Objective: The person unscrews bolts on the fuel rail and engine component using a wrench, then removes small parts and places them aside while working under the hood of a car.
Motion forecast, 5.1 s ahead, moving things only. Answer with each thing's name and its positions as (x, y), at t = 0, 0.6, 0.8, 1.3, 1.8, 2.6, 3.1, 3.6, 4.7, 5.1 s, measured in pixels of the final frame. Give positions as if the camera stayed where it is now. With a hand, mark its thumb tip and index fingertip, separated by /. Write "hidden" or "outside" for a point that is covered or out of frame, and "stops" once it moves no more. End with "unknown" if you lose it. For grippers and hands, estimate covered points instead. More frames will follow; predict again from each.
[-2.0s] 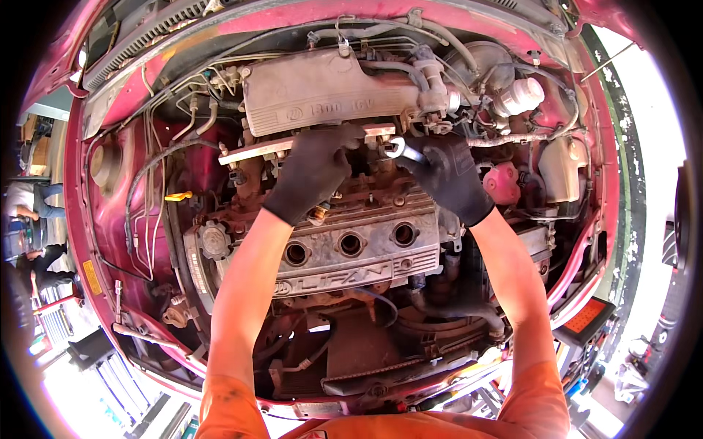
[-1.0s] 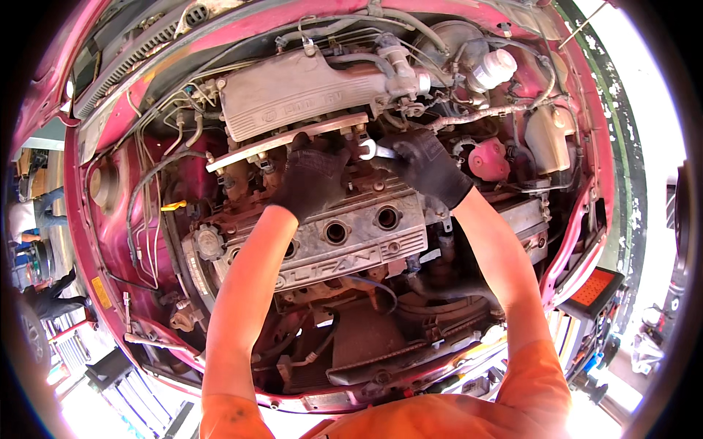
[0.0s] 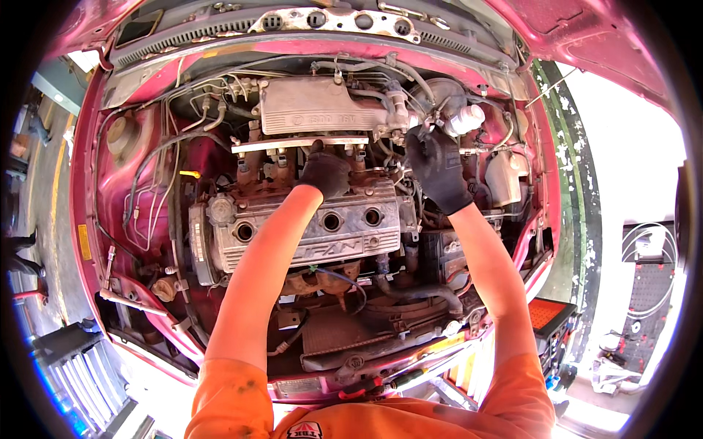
silver combination wrench: (424, 134) (372, 138) (389, 143) (404, 164) hidden hidden hidden hidden hidden hidden
left hand: (335, 176)/(332, 174) (347, 176)/(344, 173) (346, 176)/(342, 174) (392, 179)/(384, 165) (401, 171)/(395, 169) (378, 170)/(377, 157) (398, 174)/(398, 167) (377, 175)/(364, 172) (362, 169)/(352, 148) (358, 175)/(352, 175)
right hand: (416, 147)/(414, 137) (373, 152)/(368, 136) (392, 148)/(389, 142) (407, 168)/(406, 165) (388, 163)/(400, 163) (355, 162)/(353, 158) (396, 175)/(399, 176) (383, 175)/(387, 177) (362, 177)/(366, 178) (369, 168)/(371, 164)

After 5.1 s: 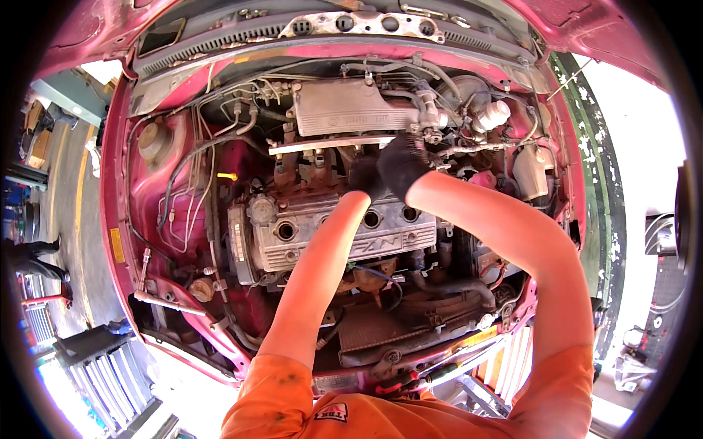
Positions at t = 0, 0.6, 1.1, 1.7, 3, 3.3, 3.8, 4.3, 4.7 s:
silver combination wrench: hidden (402, 170) (412, 171) (392, 172) (383, 147) (371, 153) (393, 168) (442, 147) (441, 172)
left hand: (386, 173)/(381, 173) (390, 169)/(371, 165) (401, 177)/(387, 166) (401, 180)/(383, 162) (361, 170)/(374, 156) (354, 171)/(351, 168) (362, 173)/(367, 164) (357, 163)/(370, 145) (360, 164)/(374, 142)
right hand: (397, 165)/(399, 161) (419, 176)/(419, 175) (430, 172)/(439, 155) (405, 172)/(406, 169) (391, 161)/(384, 144) (381, 167)/(376, 150) (405, 173)/(399, 163) (459, 147)/(457, 144) (446, 164)/(437, 158)

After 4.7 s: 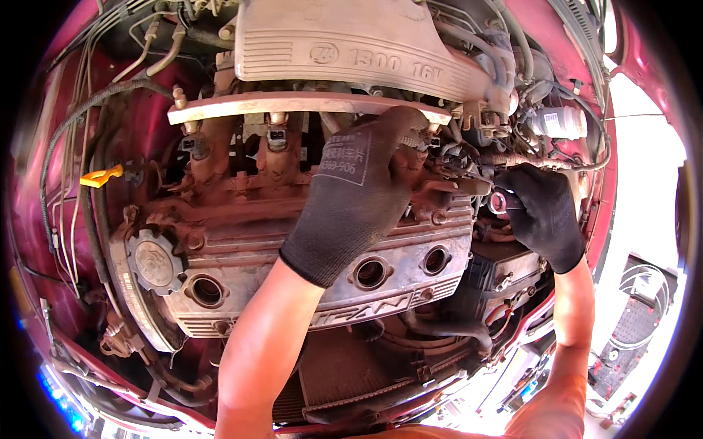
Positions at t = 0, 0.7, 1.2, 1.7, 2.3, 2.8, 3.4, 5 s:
silver combination wrench: (505, 204) (394, 192) (363, 178) (389, 191) (398, 183) hidden hidden hidden
left hand: (377, 159)/(417, 122) (288, 192)/(305, 149) (314, 186)/(316, 156) (308, 191)/(315, 164) (303, 180)/(333, 156) (292, 145)/(296, 124) (312, 163)/(327, 142) (402, 222)/(395, 183)
right hand: (516, 193)/(507, 180) (399, 189)/(391, 172) (377, 191)/(369, 160) (393, 199)/(380, 176) (437, 203)/(435, 188) (259, 189)/(284, 157) (320, 175)/(331, 149) (387, 187)/(395, 171)

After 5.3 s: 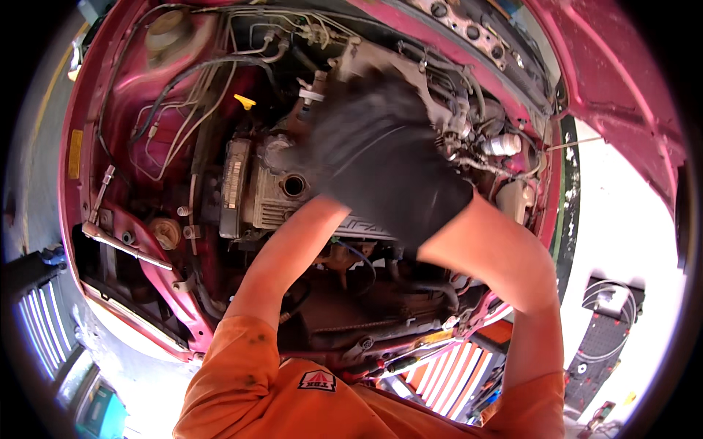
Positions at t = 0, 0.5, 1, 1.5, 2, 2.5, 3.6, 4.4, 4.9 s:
silver combination wrench: hidden hidden hidden (402, 145) (405, 142) (408, 139) (373, 147) (355, 142) (356, 146)
left hand: (413, 164)/(411, 150) (416, 162)/(415, 147) (410, 166)/(409, 159) (367, 152)/(365, 141) (373, 150)/(367, 128) (371, 146)/(368, 143) (363, 149)/(360, 143) (339, 112)/(330, 105) (348, 150)/(350, 137)
right hand: (376, 154)/(394, 143) (395, 159)/(422, 131) (408, 151)/(419, 156) (421, 150)/(422, 150) (386, 151)/(392, 147) (390, 151)/(389, 138) (375, 152)/(372, 134) (359, 144)/(360, 141) (355, 151)/(354, 136)

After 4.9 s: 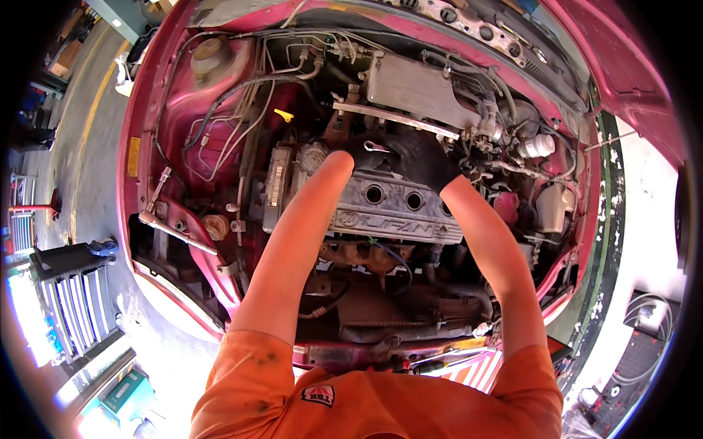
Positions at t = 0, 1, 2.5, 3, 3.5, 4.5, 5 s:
silver combination wrench: (389, 150) (425, 156) (436, 151) (405, 157) (411, 135) (368, 109) (402, 151)
left hand: (386, 156)/(389, 144) (368, 157)/(393, 149) (363, 132)/(373, 121) (342, 145)/(360, 137) (354, 146)/(362, 145) (360, 144)/(361, 146) (373, 138)/(373, 134)
right hand: (388, 155)/(387, 141) (419, 156)/(415, 123) (428, 155)/(426, 136) (388, 155)/(378, 140) (412, 149)/(415, 124) (377, 100)/(385, 99) (419, 162)/(425, 162)

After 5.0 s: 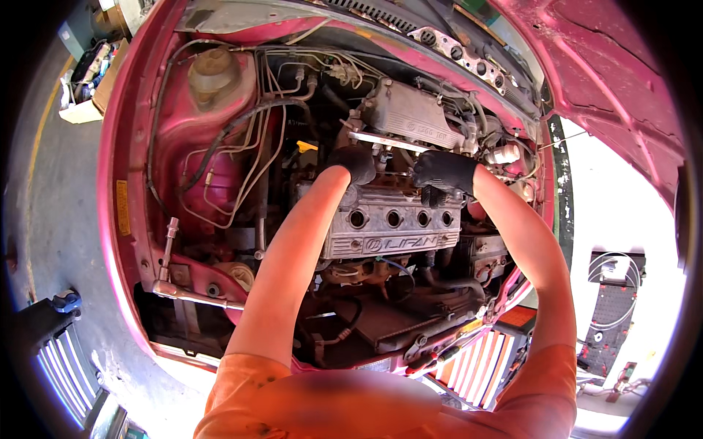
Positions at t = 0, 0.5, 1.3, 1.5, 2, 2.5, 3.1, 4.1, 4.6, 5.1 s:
silver combination wrench: (403, 173) (402, 170) (420, 172) (439, 176) (438, 178) (437, 180) (420, 178) (406, 200) (407, 214) (405, 215)
left hand: (367, 161)/(364, 156) (361, 124)/(361, 117) (372, 162)/(369, 156) (425, 179)/(420, 164) (418, 165)/(409, 160) (421, 184)/(416, 171) (388, 165)/(385, 160) (356, 173)/(351, 166) (357, 173)/(349, 165) (357, 172)/(364, 161)
right hand: (421, 183)/(424, 181) (413, 172)/(416, 178) (443, 188)/(449, 187) (448, 178)/(442, 181) (422, 160)/(432, 161) (440, 161)/(450, 163) (424, 187)/(420, 166) (419, 189)/(416, 178) (425, 217)/(426, 211) (386, 175)/(377, 167)

